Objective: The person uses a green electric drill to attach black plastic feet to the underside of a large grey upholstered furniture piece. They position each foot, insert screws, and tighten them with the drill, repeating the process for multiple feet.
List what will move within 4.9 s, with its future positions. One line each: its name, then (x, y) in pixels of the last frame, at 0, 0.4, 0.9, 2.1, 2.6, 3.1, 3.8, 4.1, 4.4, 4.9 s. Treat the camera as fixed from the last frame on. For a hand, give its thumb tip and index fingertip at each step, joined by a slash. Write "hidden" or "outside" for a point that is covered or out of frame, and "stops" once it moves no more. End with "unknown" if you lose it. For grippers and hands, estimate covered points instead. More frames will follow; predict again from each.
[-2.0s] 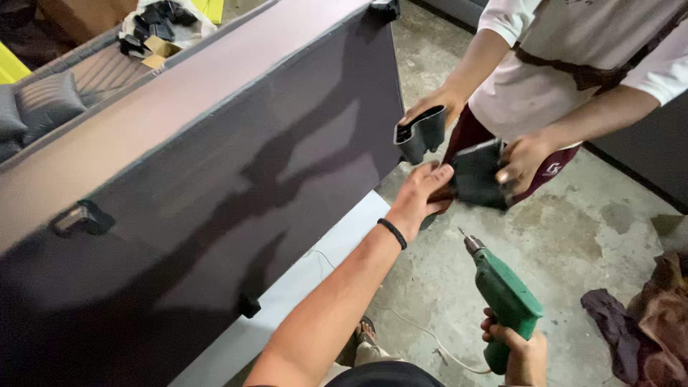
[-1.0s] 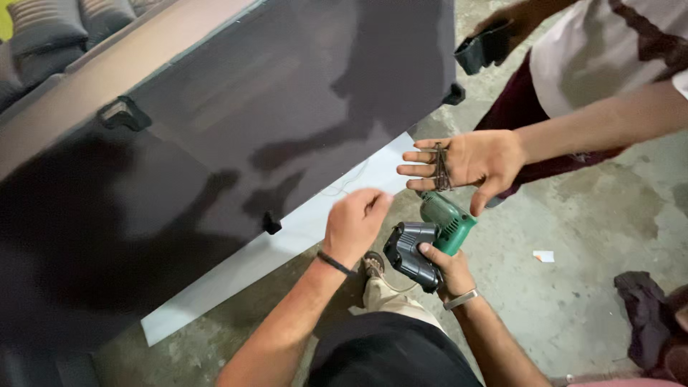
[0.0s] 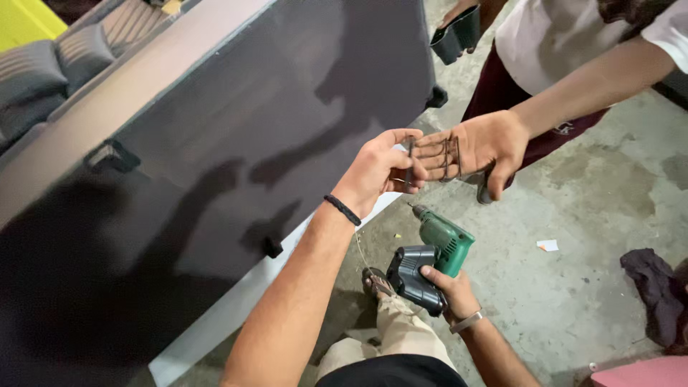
green electric drill: (446, 240) (455, 270) (469, 287) (438, 212) (238, 223) (167, 267) (121, 290) (128, 363) outside outside
black plastic furniture foot: (415, 277) (417, 303) (422, 310) (412, 252) (250, 266) (193, 306) (141, 342) outside outside outside
black plastic furniture foot: (456, 34) (456, 34) (456, 34) (324, 141) (167, 378) outside outside outside outside outside
bunch of black screws: (410, 163) (447, 122) (414, 107) hidden hidden hidden hidden hidden hidden hidden
left hand: (405, 156)/(420, 145) (457, 129)/(433, 131) (420, 77)/(420, 85) (323, 153)/(305, 145) outside outside outside outside outside outside
right hand: (424, 269)/(423, 256) (429, 296)/(427, 284) (436, 307)/(436, 297) (421, 244)/(418, 235) (249, 255)/(245, 247) (185, 297)/(184, 289) (143, 335)/(153, 324) outside outside outside

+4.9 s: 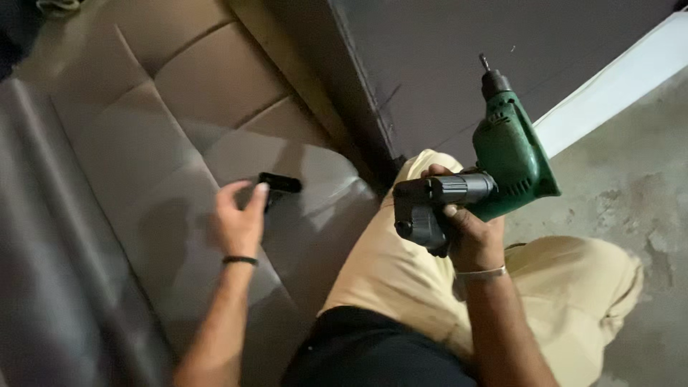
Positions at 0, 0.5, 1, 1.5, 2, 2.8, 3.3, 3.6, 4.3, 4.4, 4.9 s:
green electric drill: (513, 154) (536, 200) (450, 305) (464, 330) stops
black plastic furniture foot: (433, 206) (341, 203) (422, 213) (483, 247) (461, 256) (463, 257) (461, 256) (463, 254) (481, 257) (486, 254) (483, 262)
black plastic furniture foot: (273, 188) (282, 211) stops
bunch of black screws: hidden hidden hidden hidden (416, 204) (431, 196) (435, 198) (437, 200) (463, 237) (467, 242) (482, 240)
long black screw: hidden hidden hidden hidden hidden (480, 221) (469, 202) (464, 190) hidden hidden hidden
left hand: (267, 186)/(250, 185) (325, 210)/(308, 207) (399, 224)/(388, 204) (472, 246)/(460, 224) (420, 189)/(420, 188) (462, 209)/(454, 203) (455, 219)/(468, 216) (465, 208)/(473, 206) (496, 252)/(503, 241) (497, 251)/(509, 235) (515, 245)/(531, 239)
right hand: (444, 208)/(448, 171) (494, 264)/(511, 241) (461, 366)/(479, 306) (474, 268)/(502, 239) (468, 271)/(481, 239) (469, 272)/(484, 240) (467, 271)/(484, 238) (471, 270)/(487, 238) stops

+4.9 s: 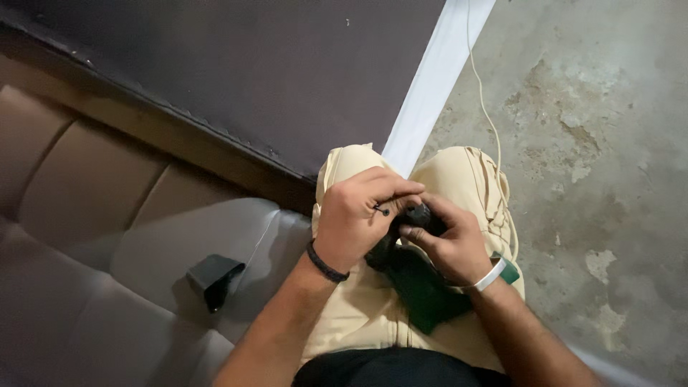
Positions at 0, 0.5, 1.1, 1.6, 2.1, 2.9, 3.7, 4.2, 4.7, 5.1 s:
black plastic furniture foot: (409, 223) (402, 232) (398, 230) (397, 232) (402, 240) (414, 224) (410, 221) (409, 223) (403, 224) (402, 216)
bunch of black screws: (380, 210) (377, 208) (374, 194) (385, 187) (384, 190) (392, 201) (382, 198) (383, 198) (382, 197) (385, 190)
long black screw: hidden hidden (419, 203) (414, 202) (421, 207) hidden (424, 195) (421, 191) (419, 187) (418, 183)
left hand: (410, 198)/(418, 185) (392, 203)/(415, 193) (395, 192)/(411, 185) (395, 192)/(414, 184) (409, 199)/(414, 193) (405, 200)/(426, 193) (404, 208)/(435, 179) (416, 191)/(430, 182) (406, 198)/(425, 190) (420, 194)/(426, 165)
right hand: (403, 231)/(404, 202) (405, 235)/(405, 205) (408, 229)/(409, 196) (407, 231)/(407, 205) (417, 234)/(411, 216) (409, 230)/(416, 202) (410, 227)/(417, 197) (412, 222)/(416, 192) stops

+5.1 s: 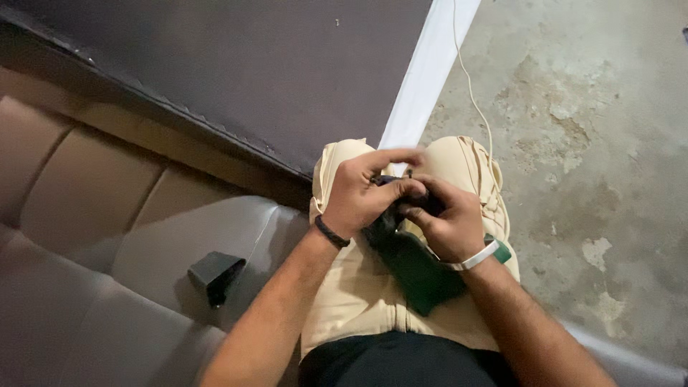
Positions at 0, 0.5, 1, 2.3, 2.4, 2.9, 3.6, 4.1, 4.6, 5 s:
black plastic furniture foot: (396, 206) (397, 197) (396, 193) (398, 190) (397, 191) (397, 190) (398, 187) (400, 184) (399, 194) (394, 193)
bunch of black screws: (377, 180) (329, 182) (322, 181) (334, 179) (329, 180) (357, 183) (338, 183) (351, 200) (368, 197) hidden
long black screw: (410, 172) (421, 175) (421, 170) (422, 166) (422, 167) (419, 165) (421, 163) (417, 162) (427, 179) (421, 182)
left hand: (412, 183)/(417, 153) (317, 161)/(329, 164) (364, 180)/(356, 179) (356, 185)/(353, 185) (352, 183)/(348, 183) (356, 179)/(354, 179) (371, 182)/(371, 172) (371, 195)/(377, 185) (400, 216)/(391, 174) (394, 211)/(384, 165)
right hand: (405, 211)/(409, 183) (407, 205)/(413, 177) (407, 201)/(415, 175) (406, 198)/(415, 172) (407, 199)/(416, 172) (407, 197)/(414, 170) (407, 196)/(416, 167) (410, 192)/(416, 169) (407, 210)/(412, 153) (426, 182)/(429, 170)

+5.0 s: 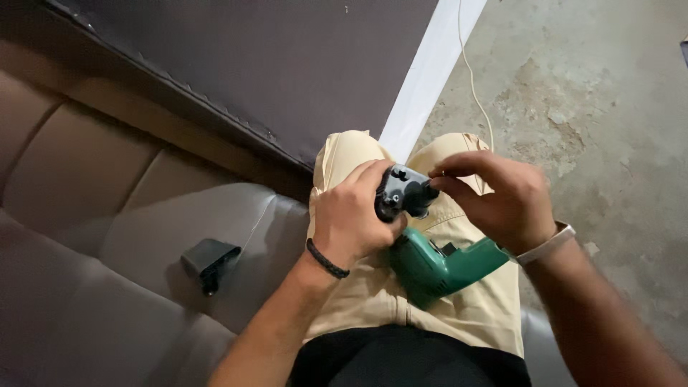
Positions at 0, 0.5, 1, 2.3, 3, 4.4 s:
black plastic furniture foot: (402, 192) (397, 188) (392, 189) (329, 175) outside (60, 2)
left hand: (400, 210)/(393, 164) (402, 207)/(389, 160) (397, 203)/(386, 166) (172, 258)/(157, 252) (128, 68)/outside (115, 22)/outside
right hand: (435, 182)/(440, 170) (431, 181)/(437, 175) (428, 182)/(431, 175) (357, 184)/(351, 146) outside outside

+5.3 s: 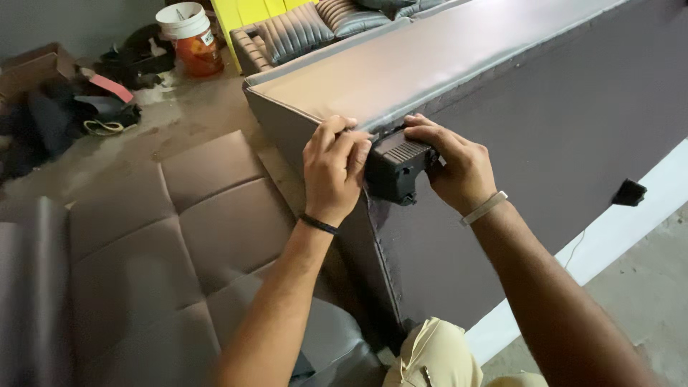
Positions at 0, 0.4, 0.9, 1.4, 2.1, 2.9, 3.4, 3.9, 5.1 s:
black plastic furniture foot: (399, 164) (394, 165) (399, 166) (400, 167) (400, 164) (372, 150) (391, 157) (384, 155) (385, 147)
left hand: (367, 141)/(364, 140) (360, 130)/(361, 152) (369, 144)/(380, 135) (369, 145)/(374, 130) (365, 146)/(364, 142) (349, 142)/(352, 125) (363, 157)/(359, 131) (406, 193)/(349, 115) (400, 171)/(356, 124)
right hand: (423, 150)/(409, 130) (417, 149)/(407, 129) (420, 151)/(410, 134) (420, 156)/(410, 133) (420, 151)/(414, 129) (398, 141)/(391, 115) (407, 144)/(404, 126) (397, 147)/(401, 125) (407, 154)/(421, 113)

